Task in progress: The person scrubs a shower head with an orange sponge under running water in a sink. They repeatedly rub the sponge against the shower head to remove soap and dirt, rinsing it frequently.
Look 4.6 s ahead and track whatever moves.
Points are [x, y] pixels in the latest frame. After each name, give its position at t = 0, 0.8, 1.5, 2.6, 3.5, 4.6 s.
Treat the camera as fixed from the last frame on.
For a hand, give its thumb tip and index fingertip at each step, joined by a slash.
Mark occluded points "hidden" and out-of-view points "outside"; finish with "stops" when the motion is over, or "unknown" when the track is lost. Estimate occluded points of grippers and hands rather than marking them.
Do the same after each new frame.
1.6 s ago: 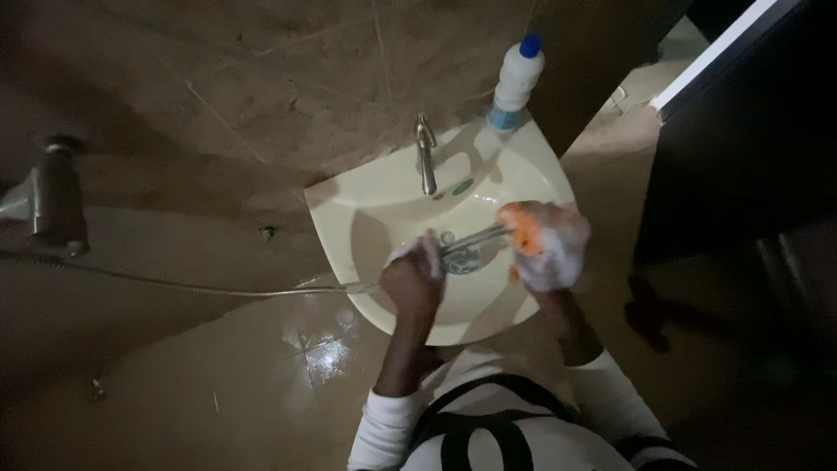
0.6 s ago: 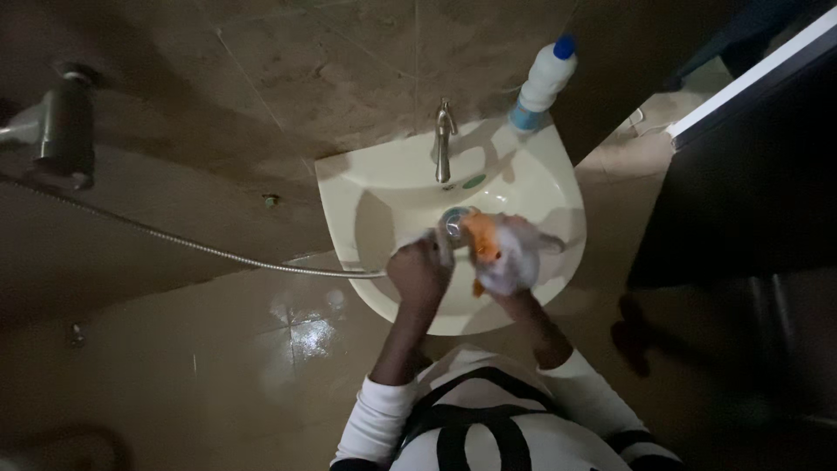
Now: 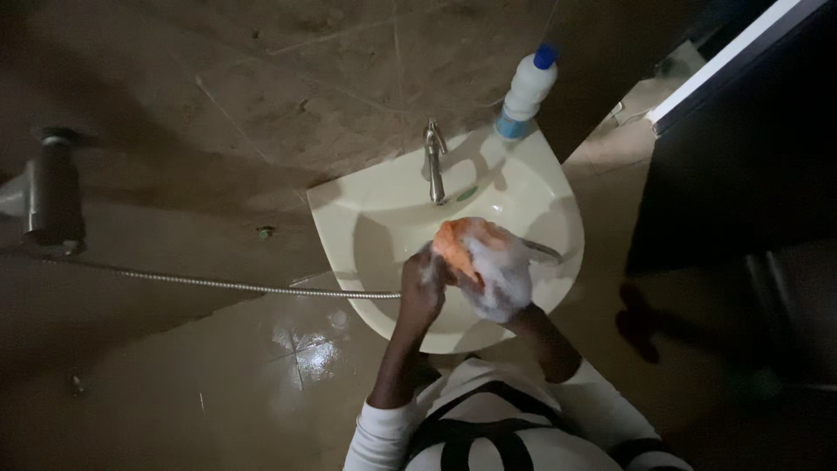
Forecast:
orange sponge: [458, 246] [479, 251] [471, 248] [484, 229] [452, 257] [464, 254]
shower head with metal hose: [442, 272] [447, 255] [439, 255] [429, 249] [422, 267] [434, 262]
left hand: [439, 247]/[452, 258] [446, 250]/[446, 239] [430, 263]/[433, 249] [408, 258]/[409, 261] [432, 254]/[426, 264] [432, 240]/[429, 263]
right hand: [461, 264]/[462, 245] [474, 262]/[481, 239] [485, 259]/[493, 233] [496, 239]/[487, 237] [451, 278]/[444, 252] [466, 276]/[473, 247]

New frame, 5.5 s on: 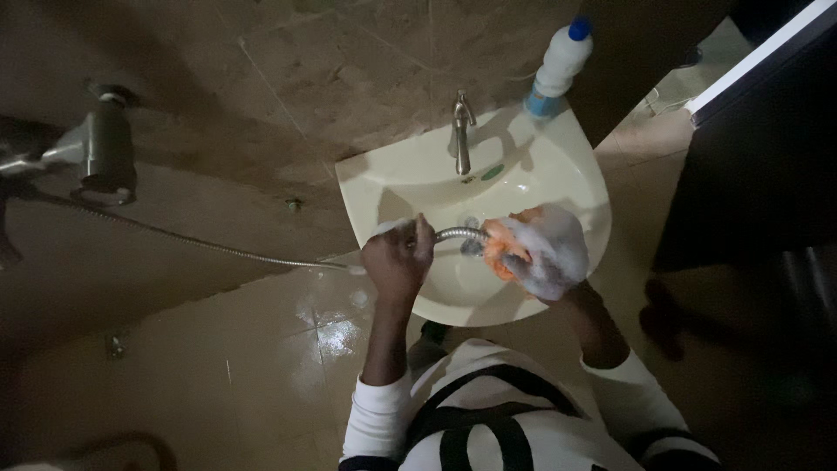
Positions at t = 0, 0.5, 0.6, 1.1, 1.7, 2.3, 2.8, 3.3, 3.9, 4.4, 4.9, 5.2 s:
orange sponge: [504, 246] [498, 244] [500, 243] [502, 230] [477, 244] [482, 244] [506, 223] [484, 222] [483, 239] [508, 209] [474, 237] [510, 206]
left hand: [423, 216]/[423, 231] [443, 216]/[438, 247] [424, 211]/[421, 225] [417, 212]/[413, 233] [439, 223]/[435, 216] [452, 216]/[446, 242] [437, 227]/[436, 239] [433, 225]/[425, 231] [458, 220]/[449, 242] [431, 220]/[413, 242] [454, 221]/[447, 238] [414, 227]/[409, 243]
right hand: [496, 254]/[485, 237] [490, 260]/[496, 225] [490, 254]/[498, 220] [510, 244]/[516, 221] [507, 248]/[474, 242] [505, 241]/[483, 227] [501, 234]/[515, 212] [509, 237]/[485, 201] [474, 261]/[478, 222] [525, 216]/[521, 188] [477, 251]/[472, 215] [534, 211]/[518, 191]

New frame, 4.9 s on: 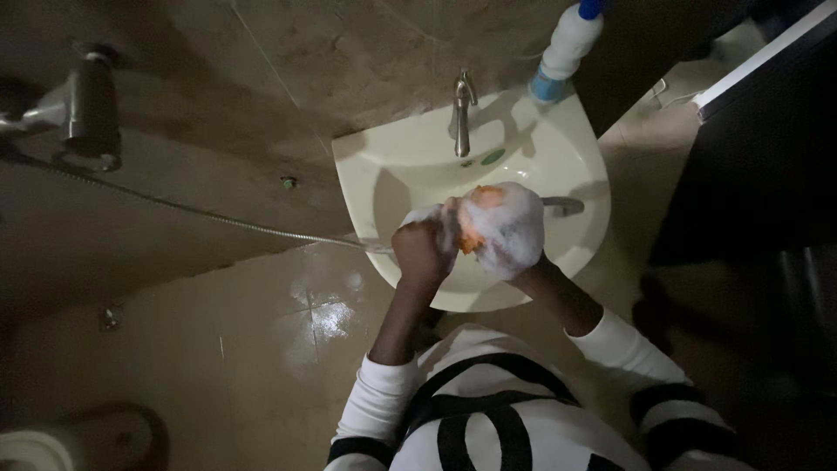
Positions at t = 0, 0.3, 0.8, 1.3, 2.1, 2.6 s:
orange sponge: [473, 225] [512, 196] [470, 228] [494, 207] [477, 210] [454, 206]
shower head with metal hose: [445, 232] [453, 216] [442, 233] [443, 205] [433, 202] [421, 212]
left hand: [455, 207]/[447, 224] [414, 212]/[407, 228] [446, 211]/[439, 223] [419, 206]/[410, 222] [420, 203]/[414, 210] [423, 208]/[411, 218]
right hand: [476, 239]/[472, 202] [536, 202]/[521, 180] [467, 241]/[469, 205] [520, 211]/[511, 194] [468, 234]/[468, 206] [466, 240]/[456, 212]

